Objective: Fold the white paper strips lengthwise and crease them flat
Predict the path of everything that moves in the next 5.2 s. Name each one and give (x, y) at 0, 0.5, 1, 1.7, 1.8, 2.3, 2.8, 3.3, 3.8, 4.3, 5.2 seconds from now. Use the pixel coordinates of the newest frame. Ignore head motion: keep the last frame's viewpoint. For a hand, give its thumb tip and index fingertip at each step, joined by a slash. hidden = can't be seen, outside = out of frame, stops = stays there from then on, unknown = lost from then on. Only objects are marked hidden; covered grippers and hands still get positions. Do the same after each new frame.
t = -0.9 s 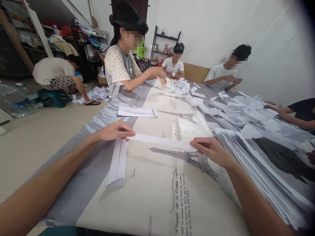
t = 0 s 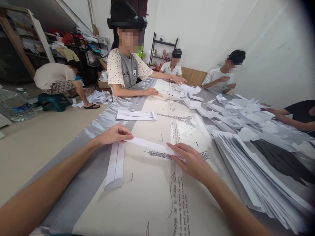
folded white paper strip: (154, 146) (154, 143) (160, 152) (155, 160) (155, 160) (156, 160) (155, 160) (154, 156) stops
folded white paper strip with center seam: (116, 159) (116, 159) (132, 160) (143, 161) stops
left hand: (134, 138)/(129, 142) (135, 132)/(129, 141) (140, 141)/(143, 138) (149, 150)/(149, 140) (149, 150)/(149, 140) (149, 149)/(150, 137) stops
right hand: (175, 155)/(167, 146) (178, 152)/(179, 154) (164, 156)/(160, 152) (162, 201)/(152, 167) (165, 190)/(153, 174) (162, 182)/(157, 184) (162, 188)/(160, 191) (159, 185)/(155, 187) (154, 183)/(156, 190) (152, 183)/(151, 176) (162, 182)/(156, 183)

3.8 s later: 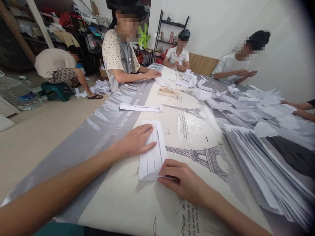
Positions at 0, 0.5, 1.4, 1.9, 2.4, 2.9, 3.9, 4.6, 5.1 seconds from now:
folded white paper strip: (160, 149) (161, 149) (162, 150) (170, 134) (167, 137) (175, 157) (175, 130) (179, 126) (172, 130)
left hand: (155, 142)/(155, 129) (156, 142)/(156, 129) (156, 143)/(155, 129) (167, 164)/(172, 156) (167, 167)/(167, 166) (163, 158)/(167, 158) (142, 130)/(138, 135) (140, 119)/(132, 127) (134, 121)/(129, 126)
right hand: (161, 178)/(162, 185) (158, 178)/(158, 170) (170, 178)/(163, 178) (181, 162)/(175, 153) (184, 166)/(182, 171) (186, 165)/(178, 167) (205, 132)/(204, 139) (210, 131)/(216, 145) (199, 140)/(208, 156)

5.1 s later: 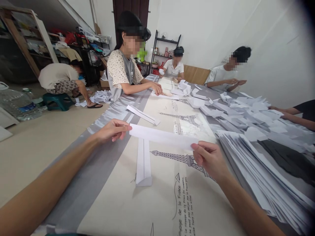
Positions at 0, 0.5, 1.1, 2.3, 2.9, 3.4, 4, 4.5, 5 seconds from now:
folded white paper strip: (163, 137) (159, 134) (150, 133) (139, 113) stops
wide white paper strip: hidden hidden hidden (237, 148) (239, 146) (198, 152) (170, 149) (164, 153) (170, 153)
left hand: (132, 129)/(128, 134) (129, 119)/(134, 123) (135, 123)/(134, 123) (138, 126)/(139, 125) (149, 132)/(150, 124) (160, 135)/(169, 142) (148, 124)/(147, 129) (160, 135)/(157, 146) (154, 130)/(149, 129)
right hand: (192, 145)/(201, 160) (185, 146)/(181, 145) (171, 157)/(168, 145) (239, 149)/(237, 144) (240, 148)/(237, 141) (210, 143)/(211, 156) (189, 151)/(182, 137) (173, 163)/(168, 150) (178, 158)/(168, 156)

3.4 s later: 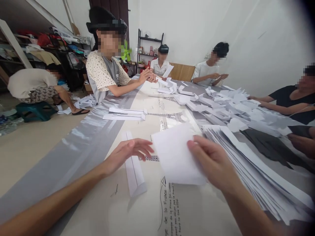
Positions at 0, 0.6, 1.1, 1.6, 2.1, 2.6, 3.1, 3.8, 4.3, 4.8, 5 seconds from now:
wide white paper strip: (178, 154) (152, 154) (145, 160) (151, 158) (146, 155) (134, 180) (145, 164) (150, 154) (132, 177) (150, 168) (151, 156)
left hand: (136, 141)/(150, 146) (125, 130)/(127, 134) (138, 141)/(137, 153) (134, 135)/(130, 134) (124, 136)/(124, 135) (134, 172)/(124, 178) (126, 159)/(116, 165) (121, 152)/(118, 159) (140, 166)/(133, 173) (138, 170)/(131, 174) (142, 160)/(137, 166)
right hand: (189, 143)/(192, 157) (169, 154)/(165, 139) (155, 170)/(149, 155) (158, 164)/(149, 163) (165, 159)/(164, 172) (157, 169)/(156, 178) (173, 157)/(174, 170) (180, 145)/(180, 155) (162, 154)/(162, 162) (181, 141)/(179, 147) (180, 138)/(172, 142)

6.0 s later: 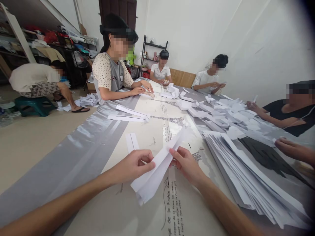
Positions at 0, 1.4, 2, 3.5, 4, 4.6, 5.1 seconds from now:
wide white paper strip: (160, 165) (163, 171) (161, 165) (153, 140) (151, 138) (156, 139) (155, 149)
left hand: (156, 164)/(150, 167) (159, 156)/(156, 159) (153, 146)/(154, 162) (127, 127)/(127, 128) (129, 133)/(125, 134) (130, 134)/(126, 139) (136, 147)/(139, 146)
right hand: (170, 148)/(165, 152) (162, 155)/(157, 144) (157, 163)/(151, 157) (170, 152)/(169, 150) (174, 149)/(173, 149) (177, 145)/(177, 154) (173, 148)/(177, 155)

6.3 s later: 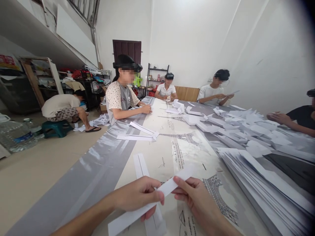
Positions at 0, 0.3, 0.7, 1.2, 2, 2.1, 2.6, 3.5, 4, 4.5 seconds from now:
wide white paper strip: (157, 197) (154, 196) (161, 201) (180, 183) (176, 168) (176, 169) (165, 181) (159, 189) (162, 193) (160, 189)
left hand: (168, 195)/(161, 204) (166, 193)/(158, 208) (172, 197)/(163, 213) (159, 189)/(149, 203) (148, 172)/(152, 168) (149, 171)/(153, 166) (143, 163)/(145, 166) (140, 164)/(139, 167) (157, 181)/(142, 167) (157, 179)/(142, 170)
right hand: (174, 176)/(172, 183) (188, 166)/(189, 179) (170, 184)/(173, 206) (182, 174)/(192, 197) (199, 161)/(204, 186) (200, 161)/(202, 184) (185, 189)/(182, 188) (178, 201)/(175, 215) (180, 201)/(174, 214) (188, 210)/(166, 198)

